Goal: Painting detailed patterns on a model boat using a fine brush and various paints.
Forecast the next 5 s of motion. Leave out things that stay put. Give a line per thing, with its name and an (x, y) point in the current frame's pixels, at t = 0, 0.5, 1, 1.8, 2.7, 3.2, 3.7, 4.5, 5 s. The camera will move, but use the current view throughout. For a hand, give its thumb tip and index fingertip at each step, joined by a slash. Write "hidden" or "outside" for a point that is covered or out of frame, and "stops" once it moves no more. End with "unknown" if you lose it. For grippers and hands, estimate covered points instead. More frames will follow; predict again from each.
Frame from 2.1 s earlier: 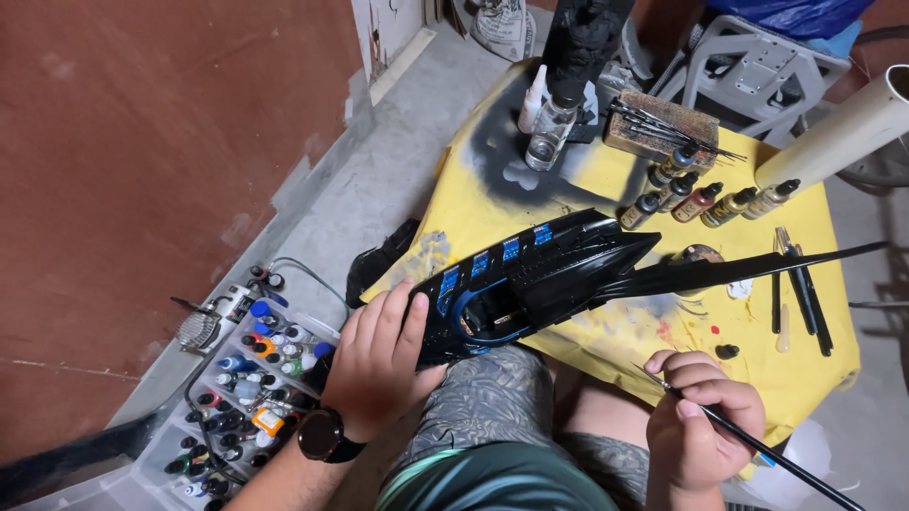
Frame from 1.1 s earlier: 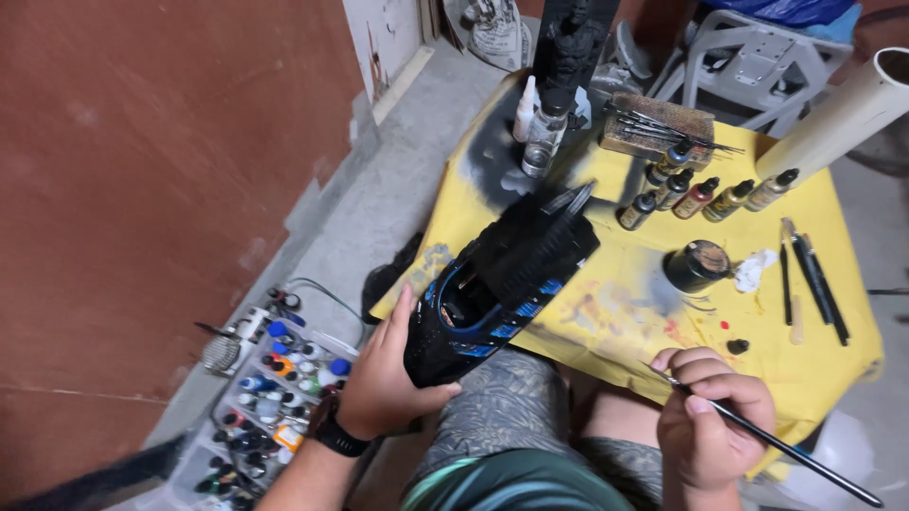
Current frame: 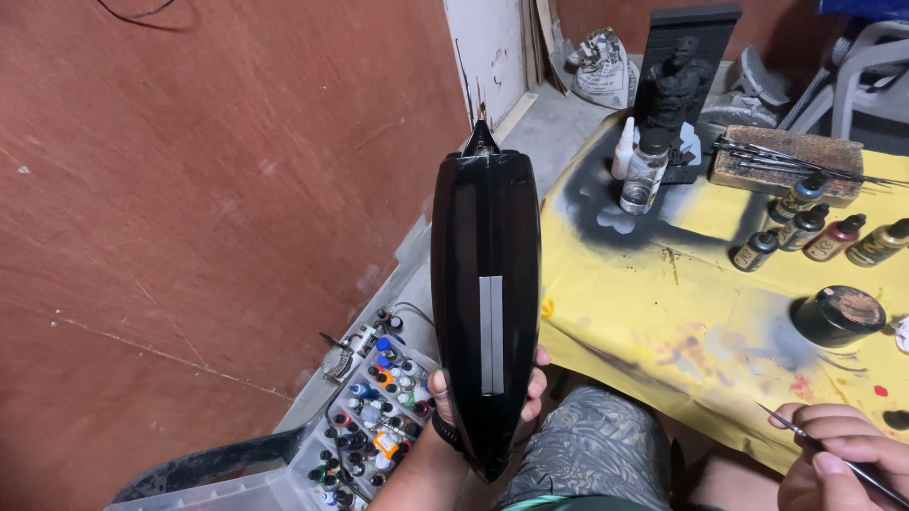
black model boat with blue markings: (486, 295) (485, 279) (485, 268) (488, 266) (489, 261) (463, 238) (556, 282) (586, 265) (589, 265)
fine black paintbrush: (847, 463) (851, 461) (850, 463) (846, 466) (852, 475) (774, 487) outside stops
left hand: (438, 377)/(527, 340) (445, 352)/(516, 303) (449, 334)/(518, 290) (450, 330)/(525, 289) (453, 339)/(522, 291) (473, 339)/(490, 290) (518, 362)/(492, 264) (538, 327)/(530, 238) (538, 322)/(535, 233)
right hand: (829, 459)/(849, 448) (831, 456)/(842, 445) (830, 455)/(842, 448) (815, 454)/(835, 446) (803, 453)/(827, 448) (712, 444)/(712, 423) (747, 470)/(744, 444) (766, 480)/(752, 449) (762, 479)/(751, 449)

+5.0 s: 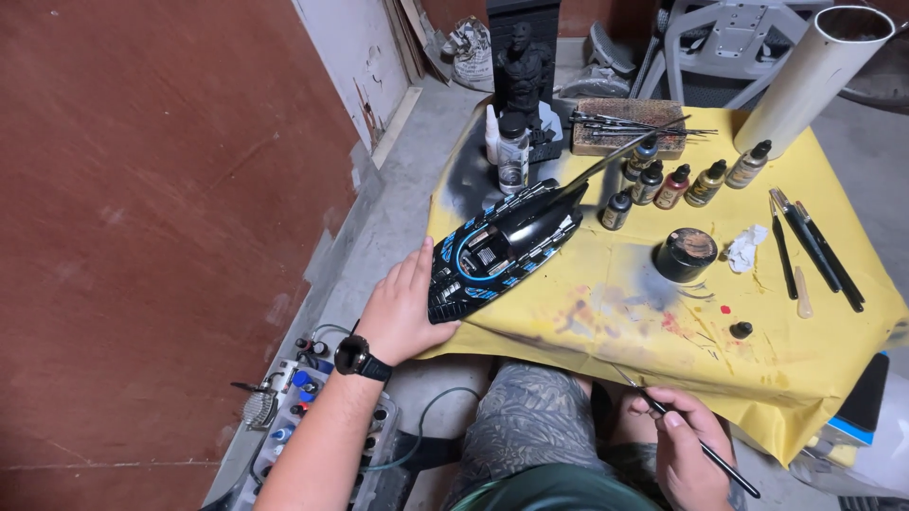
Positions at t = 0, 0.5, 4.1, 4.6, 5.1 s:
black model boat with blue markings: (486, 258) (487, 262) (218, 260) (254, 245) (295, 246)
fine black paintbrush: (696, 440) (693, 440) hidden hidden (648, 406)
left hand: (450, 324)/(427, 238) (451, 322)/(426, 248) (282, 301)/(187, 312) (310, 314)/(186, 295) (340, 327)/(221, 290)

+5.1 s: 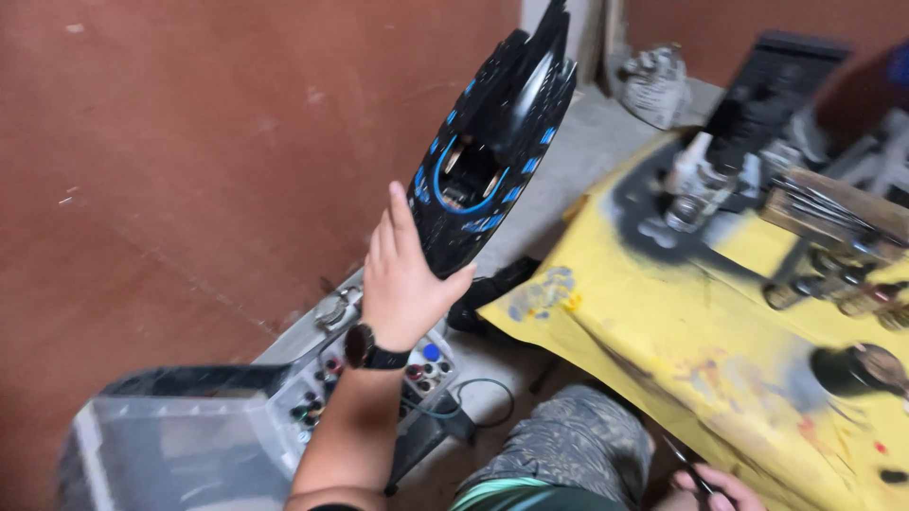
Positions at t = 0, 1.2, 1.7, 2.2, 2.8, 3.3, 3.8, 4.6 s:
black model boat with blue markings: (469, 177) (645, 254) (670, 266) stops
fine black paintbrush: (699, 480) outside outside outside outside outside outside outside
crumpled white tissue: hidden (878, 355) (878, 355) (887, 383) (902, 427) outside (901, 444) (893, 446)
left hand: (469, 269)/(394, 189) (608, 313)/(599, 225) outside outside/(903, 357) (883, 437)/outside (876, 452)/outside (877, 465)/outside (887, 467)/(901, 442)
right hand: (715, 498)/(705, 470) outside outside outside outside outside outside outside

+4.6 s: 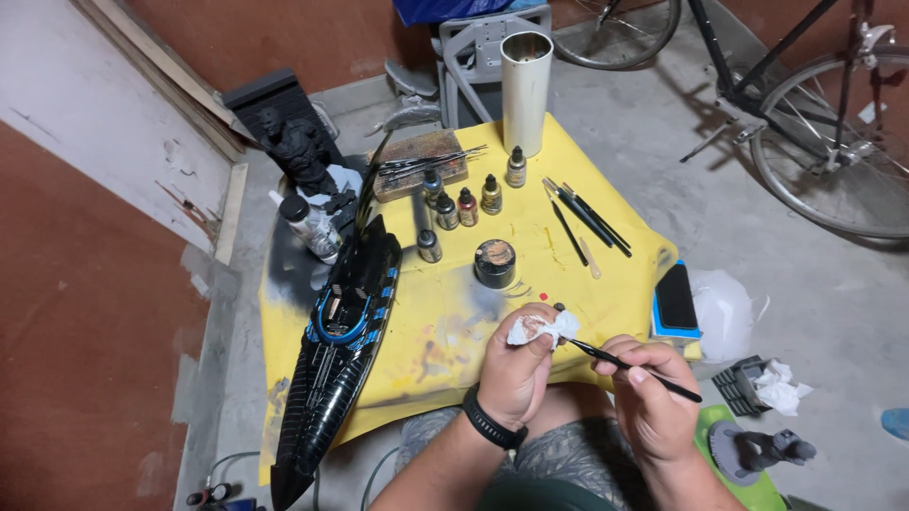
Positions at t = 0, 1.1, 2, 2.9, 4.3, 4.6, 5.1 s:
fine black paintbrush: (628, 368) (632, 307) (579, 259) (587, 265) stops
crumpled white tissue: (543, 329) (531, 272) (553, 199) stops
dark gray paint bottle: (429, 246) (429, 246) (429, 246) (429, 246) (408, 433) (433, 482) (437, 457)
small black bottle cap: (558, 307) (558, 307) hidden (564, 287) (471, 405) (465, 457) (495, 430)
left hand: (553, 344)/(544, 321) (525, 272)/(526, 265) (447, 239)/(425, 210) (466, 255)/(456, 253) (457, 436)/(440, 401) (476, 449)/(492, 458) (484, 456)/(493, 424)
right hand: (631, 375)/(628, 362) (643, 323)/(642, 316) (555, 310)/(563, 296) (563, 295)/(567, 276) (500, 415)/(489, 391) (516, 450)/(495, 439) (527, 422)/(530, 417)

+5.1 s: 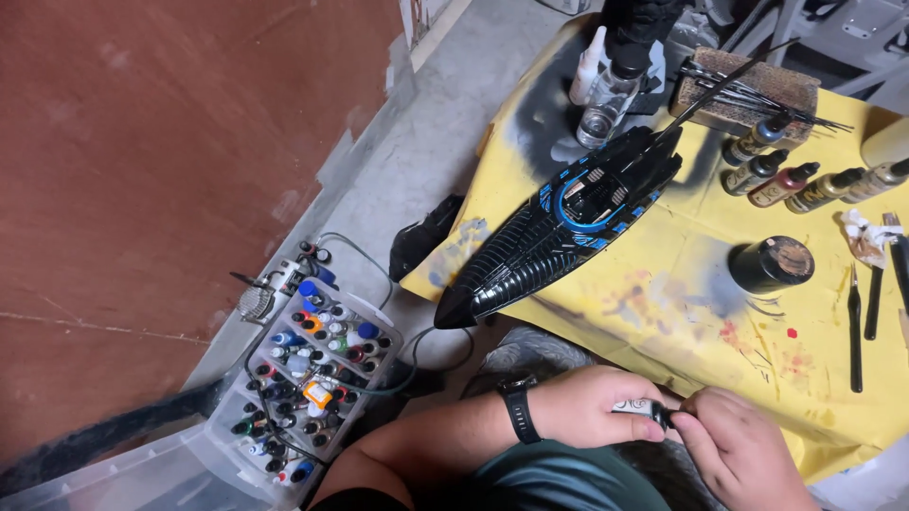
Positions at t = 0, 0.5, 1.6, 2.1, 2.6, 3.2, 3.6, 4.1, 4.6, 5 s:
dark gray paint bottle: (636, 412) (664, 408) hidden hidden hidden (818, 210) stops
small black bottle cap: (672, 417) (692, 421) hidden hidden hidden (852, 197) stops
left hand: (648, 432)/(667, 409) (666, 436)/(669, 413) (637, 424)/(647, 431) (574, 275)/(600, 275) (617, 304)/(616, 322) (727, 352)/(719, 361) (667, 380)/(664, 381) (552, 372)/(552, 364) (517, 353)/(515, 341) (545, 395)/(547, 354)

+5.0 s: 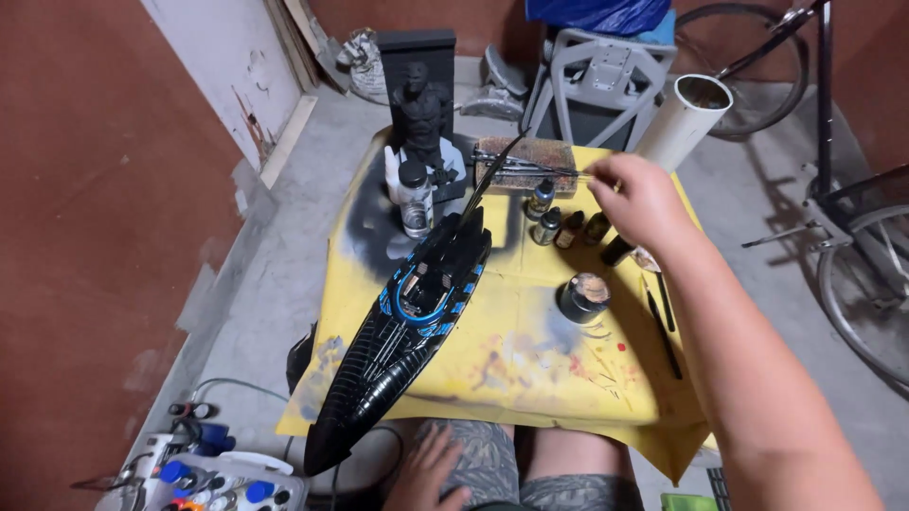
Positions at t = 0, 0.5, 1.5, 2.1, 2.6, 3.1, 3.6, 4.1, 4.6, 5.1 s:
blue paint bottle: (540, 199) (540, 199) (534, 203) (522, 373) (522, 468) (530, 458) (532, 459) (528, 457) stops
left hand: (464, 488)/(457, 441) (458, 488)/(455, 442) (455, 484)/(454, 436) (458, 490)/(457, 450) (519, 488)/(518, 462) (529, 479)/(524, 450) (531, 479)/(521, 451) (526, 478)/(519, 449) (523, 479)/(518, 451) (521, 477)/(522, 438)
right hand: (599, 189)/(594, 177) (666, 172)/(663, 165) (544, 198)/(552, 187) (551, 375)/(552, 351) (528, 479)/(530, 464) (540, 463)/(536, 446) (538, 461)/(539, 446) (546, 457)/(549, 445) (541, 463)/(547, 447) (538, 463)/(537, 441)

